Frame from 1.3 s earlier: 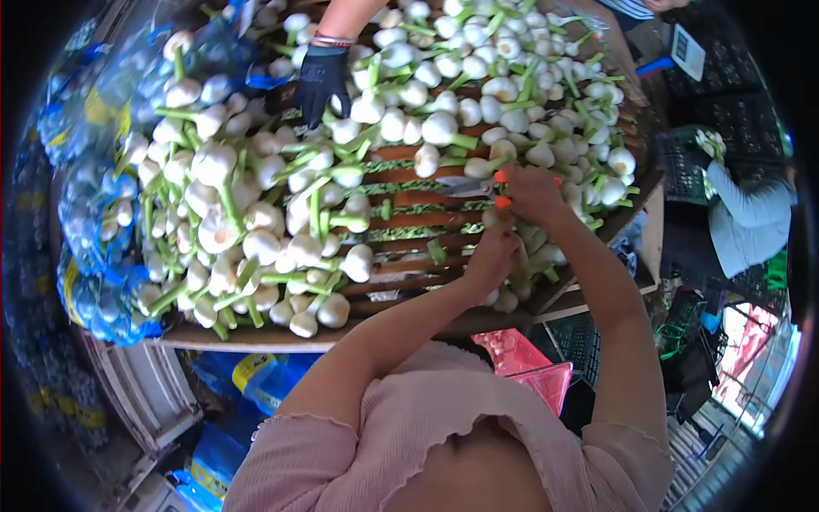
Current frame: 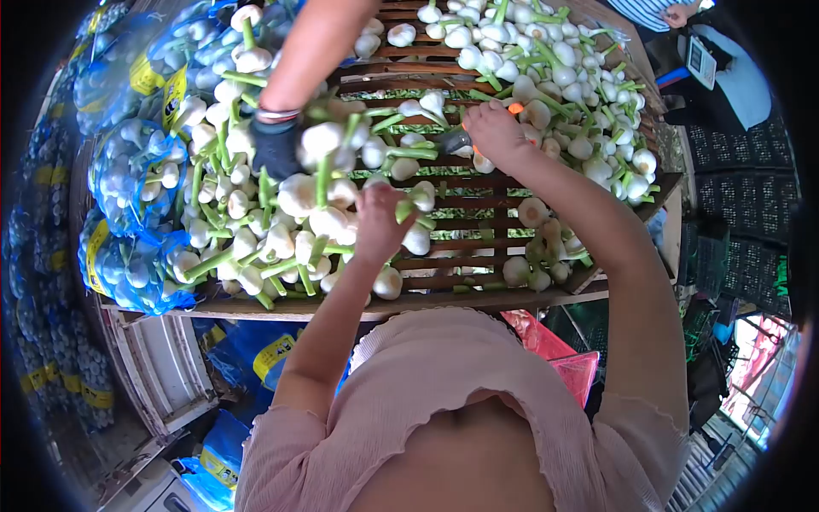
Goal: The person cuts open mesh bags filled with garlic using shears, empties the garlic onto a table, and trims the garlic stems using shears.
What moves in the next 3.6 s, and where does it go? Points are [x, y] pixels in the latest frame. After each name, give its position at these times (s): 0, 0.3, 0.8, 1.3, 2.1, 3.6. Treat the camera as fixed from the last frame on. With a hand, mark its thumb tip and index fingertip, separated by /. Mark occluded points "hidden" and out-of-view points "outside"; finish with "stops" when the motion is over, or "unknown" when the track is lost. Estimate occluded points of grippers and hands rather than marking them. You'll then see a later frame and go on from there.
orange-handled shears: [466, 137] [517, 161] [504, 277] [534, 225] [527, 218] [563, 258]
left hand: [412, 211]/[402, 193] [413, 252]/[417, 233] [456, 261]/[463, 243] [357, 278]/[355, 262] [333, 300]/[332, 292] [465, 254]/[459, 217]
right hand: [484, 128]/[480, 120] [542, 174]/[545, 159] [498, 311]/[515, 271] [553, 226]/[548, 205] [552, 208]/[545, 197] [563, 305]/[575, 261]

